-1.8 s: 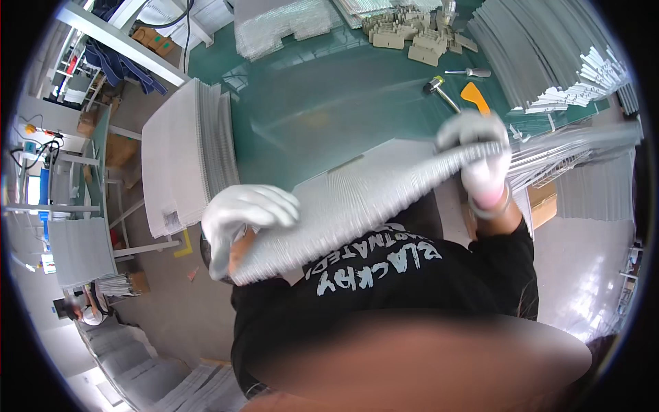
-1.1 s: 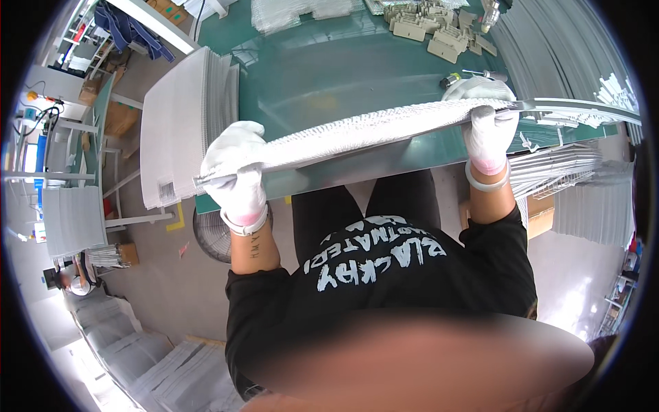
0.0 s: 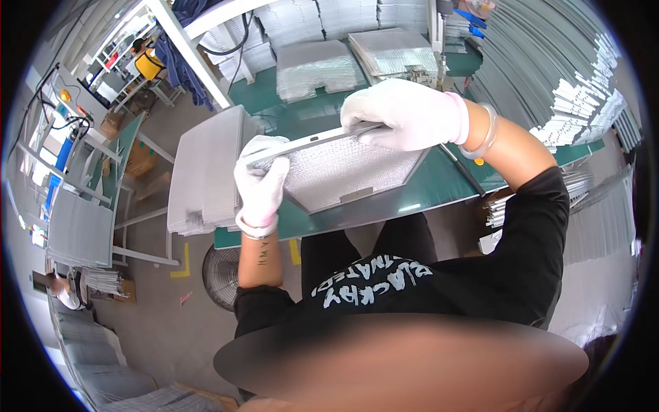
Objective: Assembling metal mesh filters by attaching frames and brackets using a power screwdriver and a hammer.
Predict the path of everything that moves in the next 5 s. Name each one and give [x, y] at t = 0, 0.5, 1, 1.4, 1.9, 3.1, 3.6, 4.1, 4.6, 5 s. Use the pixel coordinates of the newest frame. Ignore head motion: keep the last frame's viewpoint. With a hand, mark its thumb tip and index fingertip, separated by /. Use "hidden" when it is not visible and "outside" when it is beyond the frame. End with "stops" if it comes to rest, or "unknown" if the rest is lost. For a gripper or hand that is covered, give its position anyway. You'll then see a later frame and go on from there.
framed metal mesh filter: [345, 170] [332, 162] [332, 160] [339, 160] [340, 161] [340, 167] [347, 153] [332, 163] [332, 127] [333, 126]
black-handled hammer with yellow tip: [455, 163] [455, 163] [455, 163] [455, 163] [455, 163] [455, 163] [455, 163] [456, 158] [534, 75] [508, 78]
left hand: [292, 161]/[283, 149] [288, 139]/[248, 134] [262, 142]/[248, 133] [270, 140]/[255, 129] [271, 139]/[260, 127] [270, 144]/[262, 133] [265, 151]/[253, 137] [403, 147]/[410, 140] [420, 117]/[409, 77] [417, 115]/[407, 78]
right hand: [373, 138]/[338, 127] [370, 126]/[322, 116] [363, 124]/[320, 117] [318, 126]/[302, 113] [306, 133]/[309, 123] [288, 145]/[293, 129] [420, 85]/[410, 64] [463, 180]/[466, 172] [536, 126]/[537, 83] [511, 139]/[510, 95]

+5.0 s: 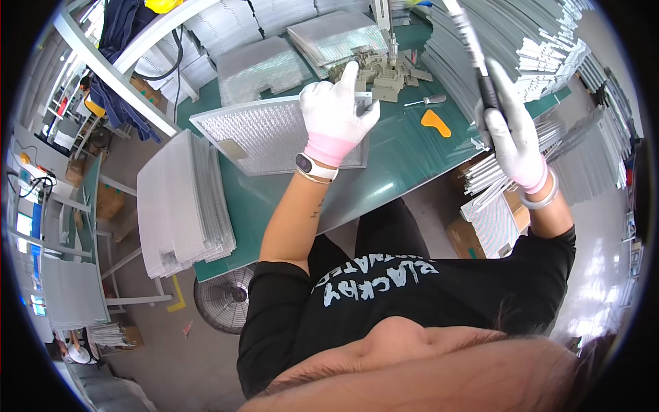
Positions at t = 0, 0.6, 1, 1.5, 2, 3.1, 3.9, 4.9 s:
framed metal mesh filter: [283, 134] [286, 130] [284, 127] [287, 122] [286, 130] [294, 116] [310, 210] [380, 239]
black-handled hammer with yellow tip: [474, 49] [417, 139] stops
power screwdriver with grey screw feeder: [383, 15] [383, 15] [337, 10] [326, 14] [317, 29] [345, 32] [350, 52] [350, 118]
left hand: [373, 103]/[355, 64] [375, 106]/[363, 83] [373, 97]/[359, 99] [375, 99]/[362, 104] [380, 108]/[372, 105] [372, 113]/[364, 103] [315, 279]/[315, 273] [368, 233]/[355, 229]
right hand: [484, 116]/[477, 68] [421, 76]/[428, 43] outside outside outside outside outside [438, 80]/[408, 65]

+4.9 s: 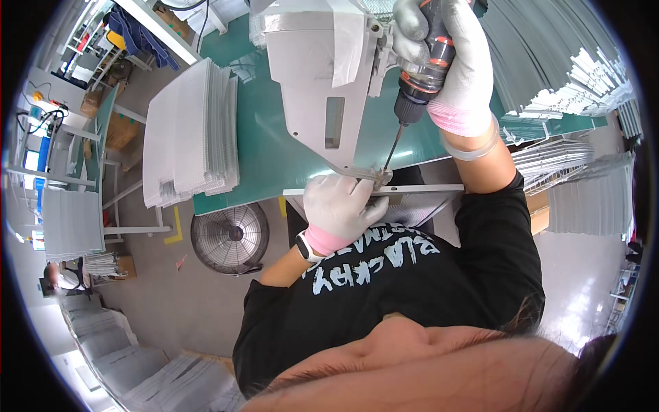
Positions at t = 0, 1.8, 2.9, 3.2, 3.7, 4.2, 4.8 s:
framed metal mesh filter: [391, 204] [356, 130] [341, 119] [342, 122] [332, 113] [308, 111] [303, 110]
black-handled hammer with yellow tip: [433, 97] [433, 97] [443, 112] [483, 139] [425, 134] [587, 129] [460, 105]
power screwdriver with grey screw feeder: [386, 62] hidden outside stops
left hand: [379, 194]/[366, 187] [312, 46]/[296, 53] [394, 84]/[393, 73] [391, 86]/[391, 74] [394, 88]/[384, 84] [417, 98]/[401, 67] [408, 109]/[397, 86]

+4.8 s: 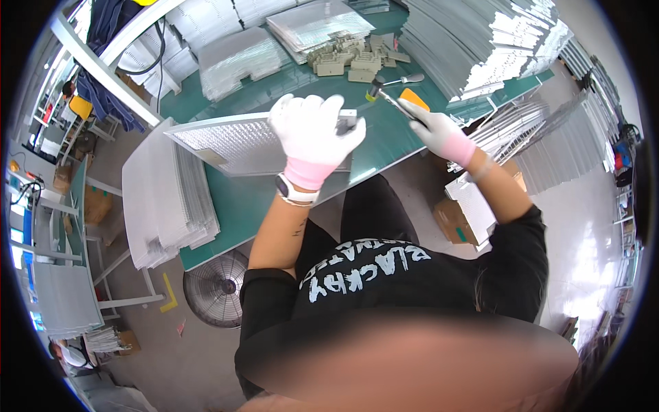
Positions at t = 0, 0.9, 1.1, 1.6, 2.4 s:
framed metal mesh filter: [263, 144] [460, 163] [511, 189] [489, 210] [477, 207]
black-handled hammer with yellow tip: [402, 107] [384, 125] stops
left hand: [352, 121]/[337, 103] [221, 168]/[228, 134] [174, 191]/[161, 181] [167, 208]/[142, 210] [166, 209]/[154, 226]
right hand: [415, 127]/[402, 99] [500, 195]/[502, 192] [528, 231]/[525, 229] [511, 240]/[508, 241] [485, 232]/[494, 232]

